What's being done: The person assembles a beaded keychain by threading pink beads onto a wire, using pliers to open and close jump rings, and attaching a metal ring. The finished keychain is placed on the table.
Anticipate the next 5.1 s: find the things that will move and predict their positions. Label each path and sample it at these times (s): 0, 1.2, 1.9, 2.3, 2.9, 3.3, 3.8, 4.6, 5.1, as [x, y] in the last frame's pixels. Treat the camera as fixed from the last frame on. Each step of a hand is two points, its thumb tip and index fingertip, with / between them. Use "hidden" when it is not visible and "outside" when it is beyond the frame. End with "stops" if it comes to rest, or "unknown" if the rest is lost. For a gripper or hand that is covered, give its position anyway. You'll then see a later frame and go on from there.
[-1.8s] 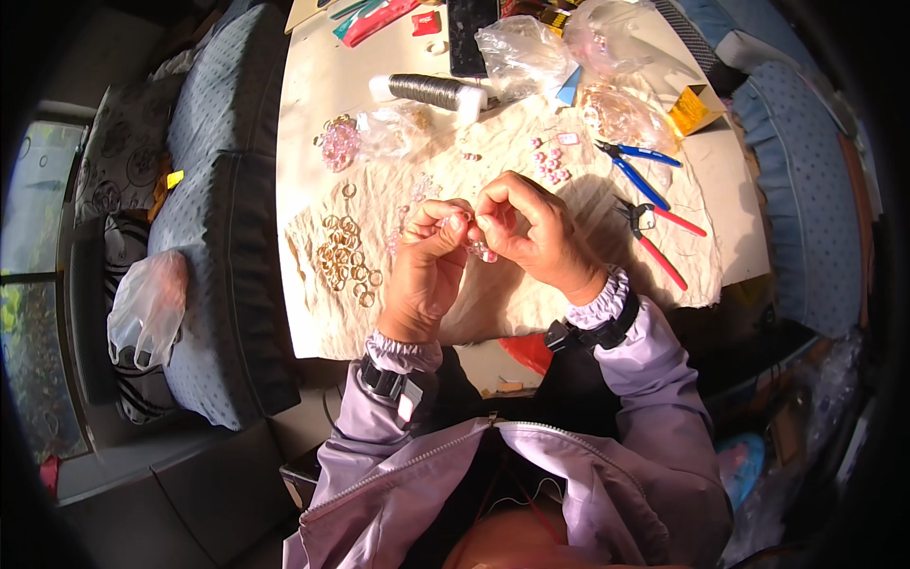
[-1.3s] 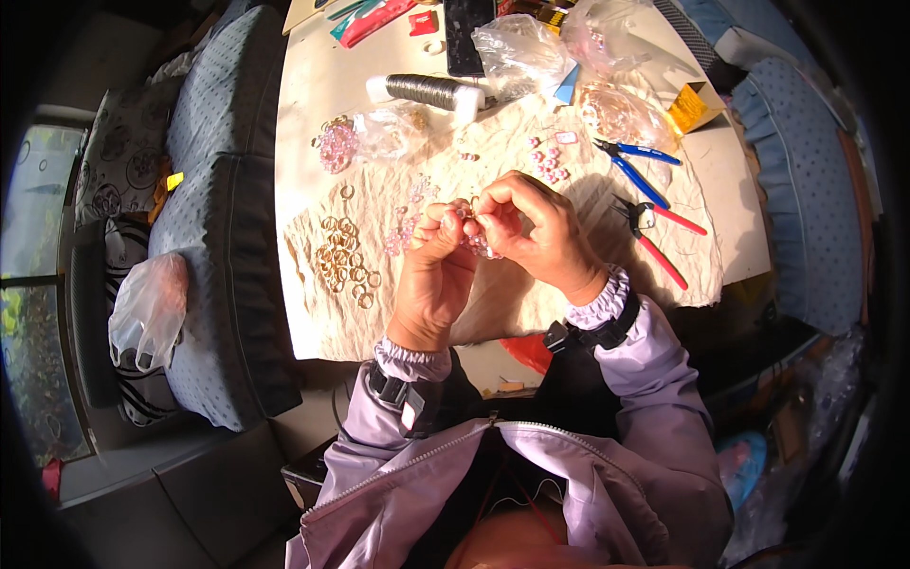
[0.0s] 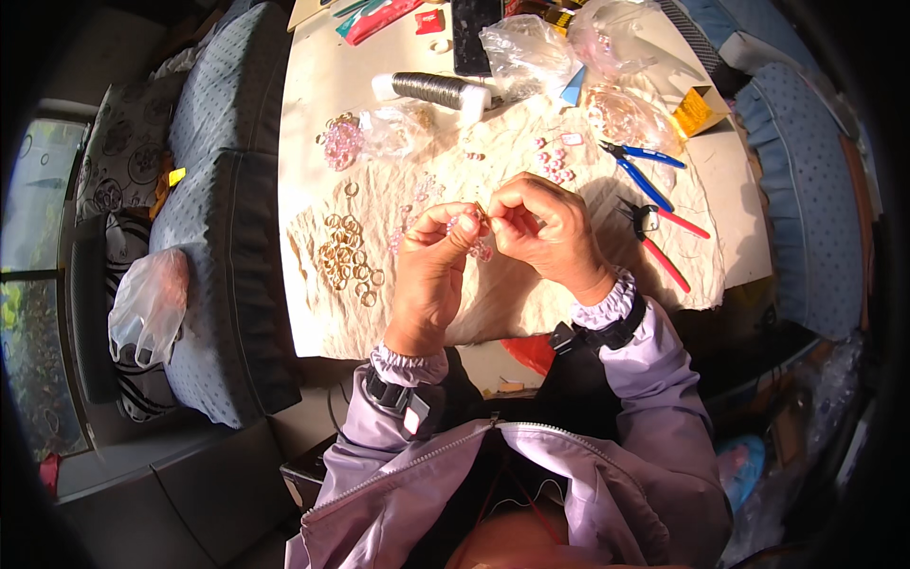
pink beaded keychain with gold ring: [479, 243] [480, 245] [469, 239] [470, 244] [468, 255] [456, 249] [473, 249] [476, 247] [481, 240]
left hand: [466, 222]/[470, 208] [463, 221]/[467, 208] [466, 221]/[470, 212] [445, 217]/[456, 204] [459, 224]/[467, 217] [447, 220]/[455, 213] [456, 221]/[459, 207] [463, 221]/[471, 194] [469, 225]/[475, 212]
right hand: [500, 220]/[501, 212] [494, 221]/[499, 214] [494, 223]/[494, 214] [489, 221]/[494, 212] [492, 233]/[492, 225] [483, 221]/[485, 214] [485, 213]/[487, 205] [487, 207]/[481, 206] [486, 215]/[478, 211]

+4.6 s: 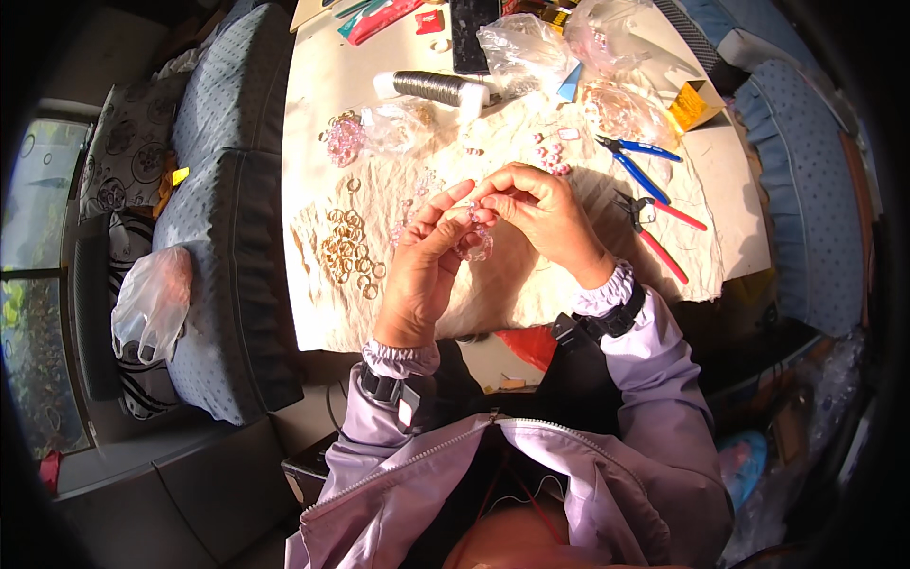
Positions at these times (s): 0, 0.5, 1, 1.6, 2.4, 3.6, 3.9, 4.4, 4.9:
pink beaded keychain with gold ring: [475, 239] [480, 232] [473, 235] [473, 221] [478, 211] [453, 244] [455, 247] [448, 262] [451, 278]
red-handled pliers: [647, 222] [647, 222] [647, 222] [647, 222] [647, 222] [656, 216] [655, 223] [513, 241] [504, 267]
left hand: [462, 213]/[470, 187] [468, 218]/[474, 205] [463, 212]/[466, 207] [478, 219]/[475, 208] [487, 219]/[483, 204] [442, 218]/[457, 216] [441, 217]/[460, 213] [443, 231]/[462, 229] [436, 247]/[455, 242]
right hand: [486, 200]/[479, 198] [484, 208]/[477, 203] [485, 216]/[483, 195] [488, 207]/[493, 202] [497, 201]/[497, 197] [666, 241]/[679, 201] [650, 256]/[660, 207] [534, 262]/[516, 201] [530, 282]/[499, 227]

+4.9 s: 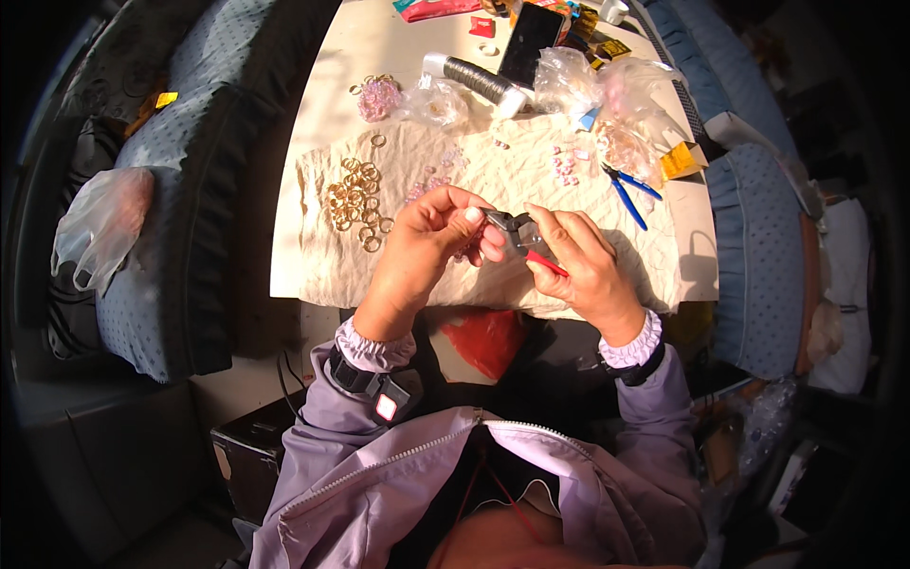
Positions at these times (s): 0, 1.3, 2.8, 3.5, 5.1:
pink beaded keychain with gold ring: [476, 242] [500, 250] [478, 262] [480, 268] [482, 268]
red-handled pliers: [529, 240] [531, 284] [522, 319] [523, 323] hidden
left hand: [475, 208]/[489, 210] [454, 234]/[455, 225] [458, 245]/[441, 236] [460, 246]/[447, 234] [468, 254]/[469, 254]
right hand: [540, 262]/[534, 205] [543, 287]/[523, 263] [545, 291]/[499, 294] [549, 288]/[495, 303] unknown

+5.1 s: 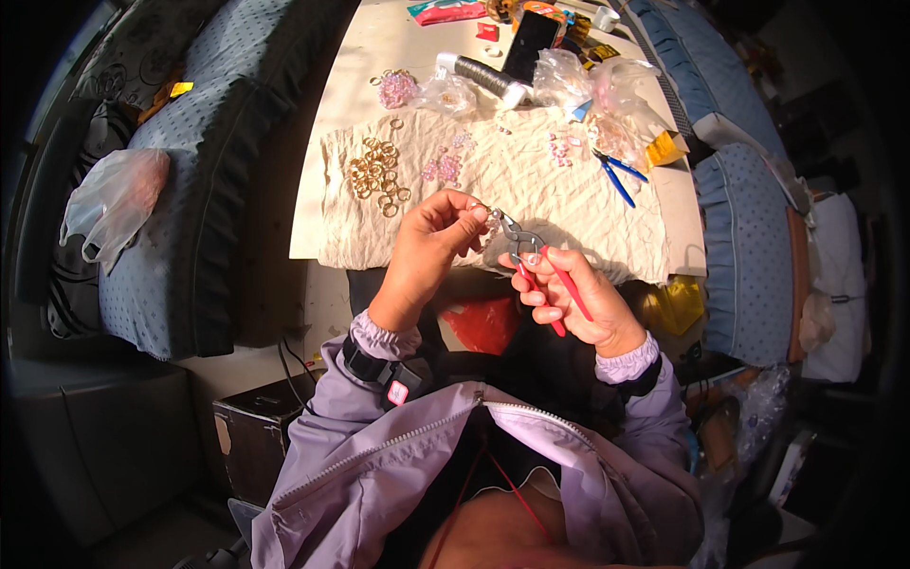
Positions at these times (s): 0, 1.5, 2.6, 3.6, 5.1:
pink beaded keychain with gold ring: [492, 225] [491, 227] [491, 248] [497, 253] [495, 256]
red-handled pliers: hidden [532, 262] [536, 264] [551, 262] [552, 270]
left hand: [480, 211]/[481, 213] [481, 223]/[478, 227] [476, 231]/[482, 243] [473, 238]/[488, 248] [480, 230]/[488, 256]

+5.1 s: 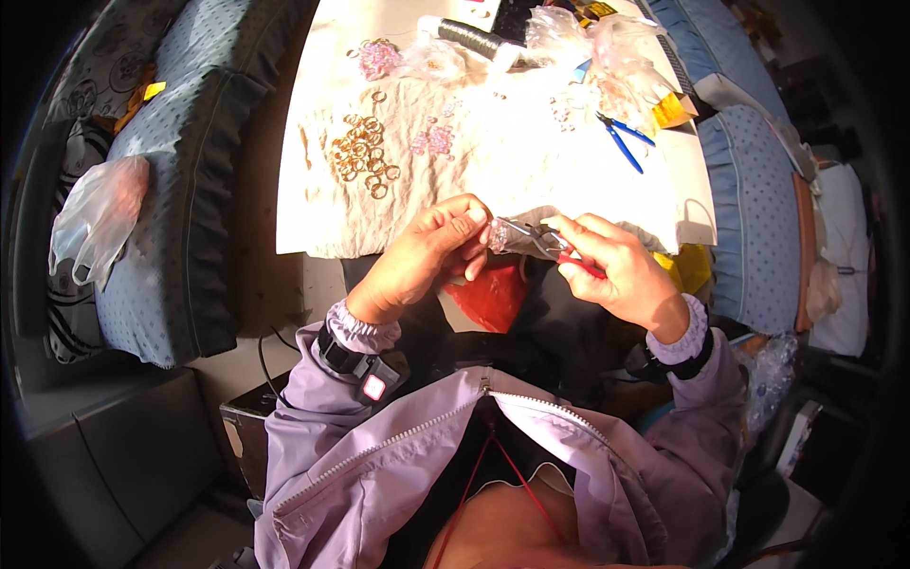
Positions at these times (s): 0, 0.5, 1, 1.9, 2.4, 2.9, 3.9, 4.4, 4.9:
pink beaded keychain with gold ring: [496, 236] [498, 248] [512, 245] [513, 252] [502, 238] [514, 237] [504, 227] [489, 217] [480, 240]
red-handled pliers: [559, 248] [564, 250] [568, 252] [569, 249] [565, 249] [567, 249] [546, 191] [524, 183] [535, 173]
left hand: [478, 209]/[488, 237] [484, 220]/[493, 237] [468, 227]/[468, 235] [476, 229]/[493, 238] [486, 213]/[489, 242] [500, 235]/[501, 249] [494, 216]/[492, 208] [486, 186]/[492, 179] [482, 199]/[493, 204]
right hand: [566, 273]/[558, 221] [575, 280]/[565, 226] [585, 280]/[569, 237] [591, 278]/[584, 240] [588, 279]/[582, 250] [592, 279]/[572, 230] [523, 218]/[516, 174] [499, 211]/[497, 178] [512, 196]/[504, 154]

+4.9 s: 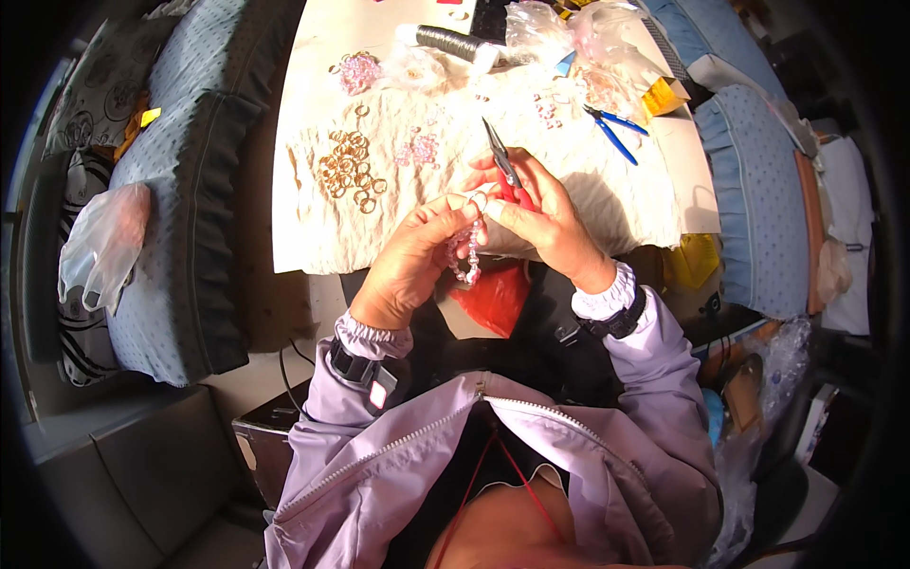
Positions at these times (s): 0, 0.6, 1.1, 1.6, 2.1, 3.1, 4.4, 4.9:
pink beaded keychain with gold ring: [466, 249] [479, 258] [457, 238] [458, 241] [466, 243] [471, 244] [494, 244] [490, 230]
red-handled pliers: [510, 178] [515, 176] [517, 220] [519, 222] [527, 222] [589, 180] stops
left hand: [465, 207]/[478, 211] [476, 223]/[486, 217] [454, 209]/[463, 202] [459, 211]/[467, 205] [462, 212]/[472, 207] [467, 220]/[464, 194] [494, 217]/[507, 214] [491, 207]/[496, 214]
right hand: [494, 202]/[484, 159] [491, 199]/[482, 163] [521, 234]/[502, 193] [524, 241]/[502, 199] [529, 235]/[505, 196] [491, 241]/[484, 215] [503, 202]/[509, 205] [504, 193]/[505, 196]

